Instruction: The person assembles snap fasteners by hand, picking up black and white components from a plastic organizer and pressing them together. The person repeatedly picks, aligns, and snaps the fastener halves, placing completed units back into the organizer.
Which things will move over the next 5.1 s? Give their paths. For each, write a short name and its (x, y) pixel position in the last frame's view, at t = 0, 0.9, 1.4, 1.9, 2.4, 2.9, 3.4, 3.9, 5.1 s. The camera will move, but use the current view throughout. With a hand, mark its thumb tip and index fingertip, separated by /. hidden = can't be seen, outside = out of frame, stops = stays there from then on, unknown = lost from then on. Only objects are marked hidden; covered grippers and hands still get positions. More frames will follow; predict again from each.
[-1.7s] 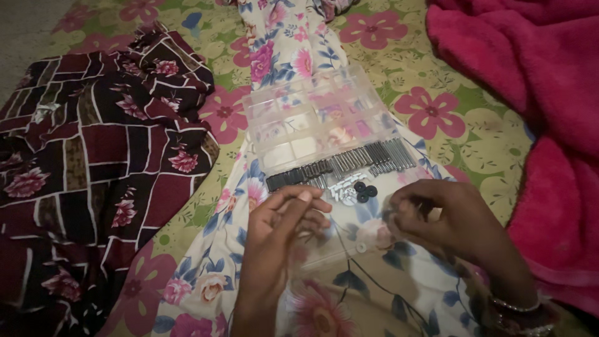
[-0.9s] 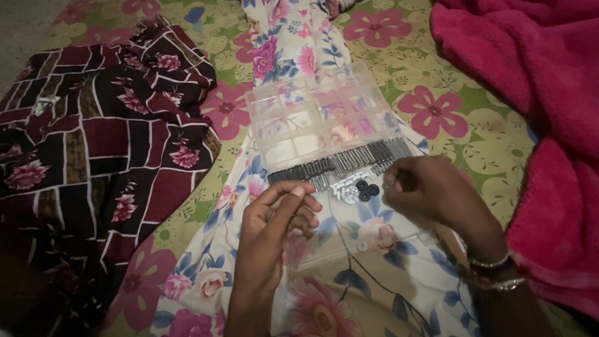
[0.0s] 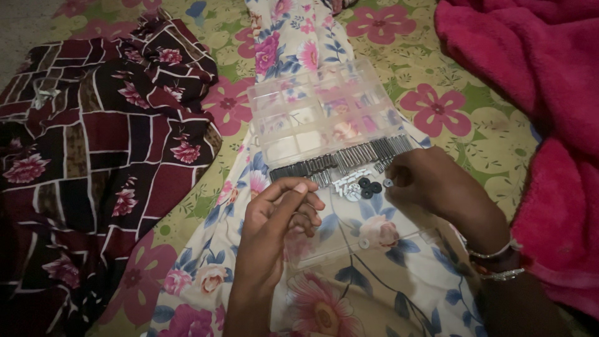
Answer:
silver snap fastener disc: (387, 183) (389, 183) (388, 185) (388, 187) (389, 188) (390, 188) (391, 187) (391, 188) (378, 198)
right hand: (384, 193)/(390, 180) (386, 195)/(386, 175) (385, 198)/(390, 179) (382, 201)/(385, 184) (385, 200)/(385, 179) (387, 199)/(385, 180) (389, 201)/(389, 176) (389, 200)/(394, 183) (372, 205)/(386, 202)

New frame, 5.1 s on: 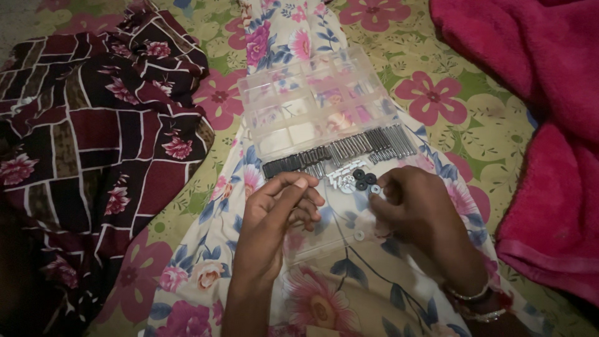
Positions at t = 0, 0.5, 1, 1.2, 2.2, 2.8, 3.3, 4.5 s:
left hand: (300, 185)/(314, 186) (297, 182)/(311, 183) (288, 180)/(302, 180) stops
right hand: (370, 196)/(383, 194) (392, 199)/(393, 189) (388, 195)/(389, 194) (387, 197)/(388, 194) (374, 196)/(380, 197) (387, 200)/(391, 197) (378, 201)/(387, 189) (394, 200)/(390, 194)

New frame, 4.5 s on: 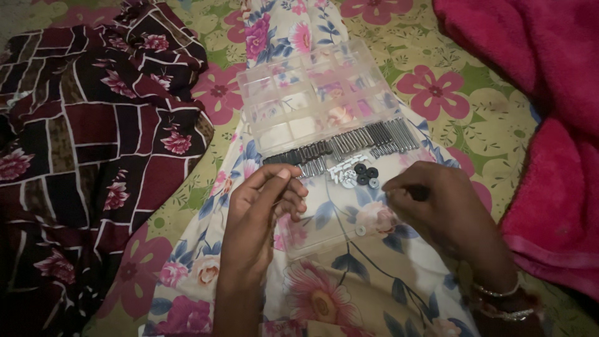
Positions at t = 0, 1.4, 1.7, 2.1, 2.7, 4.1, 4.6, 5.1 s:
left hand: (282, 175)/(297, 175) (289, 176)/(303, 176) (290, 176)/(304, 176) (290, 176)/(304, 176) (287, 175)/(301, 174) (282, 176)/(296, 173) (332, 208)/(336, 184) (350, 206)/(354, 199)
right hand: (391, 195)/(387, 189) (386, 198)/(382, 187) (387, 198)/(378, 184) (387, 198)/(381, 188) (378, 236)/(351, 226) (363, 225)/(367, 222) (372, 212)/(366, 198) (370, 207)/(359, 207)

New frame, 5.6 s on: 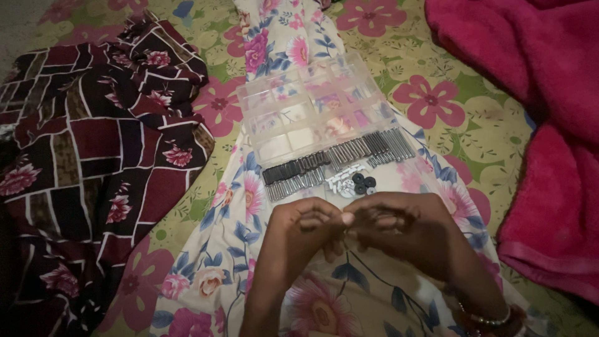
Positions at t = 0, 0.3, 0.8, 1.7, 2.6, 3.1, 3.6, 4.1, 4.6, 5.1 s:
clear plastic organizer box: (329, 152) (329, 152) (329, 152) (329, 152) (329, 152) (330, 155) (329, 157) (328, 156) (338, 149) (314, 161)
silver snap fastener disc: hidden (351, 213) (376, 187) (367, 195) stops
left hand: (346, 218)/(344, 225) (325, 211)/(339, 216) (275, 181)/(291, 194) (259, 179)/(275, 192) (241, 179)/(253, 179) (261, 192)/(261, 184) (257, 190)/(263, 180) (253, 185)/(264, 185) (261, 190)/(277, 184) (234, 181)/(249, 188)
right hand: (357, 236)/(346, 215) (369, 223)/(365, 204) (373, 197)/(381, 181) (368, 204)/(381, 189) (416, 163)/(418, 156) (433, 176)/(428, 167) (429, 186)/(428, 179) (428, 184)/(427, 178) (444, 163)/(446, 154) (409, 192)/(410, 193)

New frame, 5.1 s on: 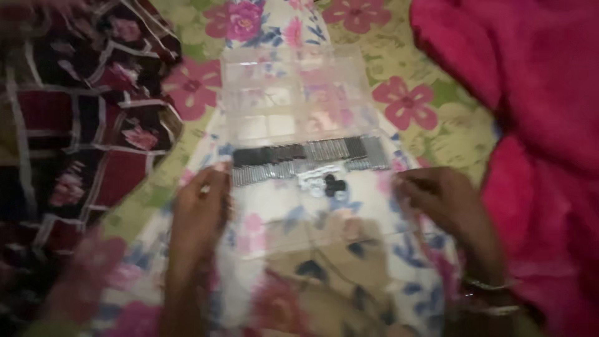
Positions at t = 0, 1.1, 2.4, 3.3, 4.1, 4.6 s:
clear plastic organizer box: (306, 150) (326, 153) (332, 170) stops
left hand: (222, 167)/(237, 175) (233, 171)/(244, 179) (366, 207)/(370, 198) (333, 219)/(346, 220) (415, 263)/(421, 273) (396, 237)/(399, 262)
right hand: (401, 185)/(402, 186) (442, 165)/(427, 166) (476, 184)/(460, 174) (533, 157)/(512, 158) (431, 241)/(382, 237) (497, 193)/(402, 221)

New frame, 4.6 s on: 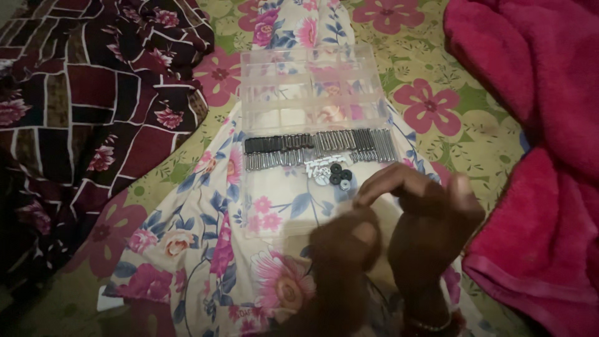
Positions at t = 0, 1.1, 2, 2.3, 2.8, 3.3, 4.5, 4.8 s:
left hand: (372, 217)/(373, 244) (415, 233)/(397, 228) (383, 197)/(364, 179) (374, 215)/(370, 203) (190, 196)/(207, 210) (214, 278)/(202, 243) (225, 244)/(211, 211) (218, 242)/(205, 209)
right hand: (471, 176)/(379, 201) (367, 235)/(360, 226) (390, 204)/(353, 199) (384, 230)/(356, 212) (484, 189)/(480, 215) (443, 243)/(440, 247) (444, 240)/(440, 244) (448, 248)/(445, 252)

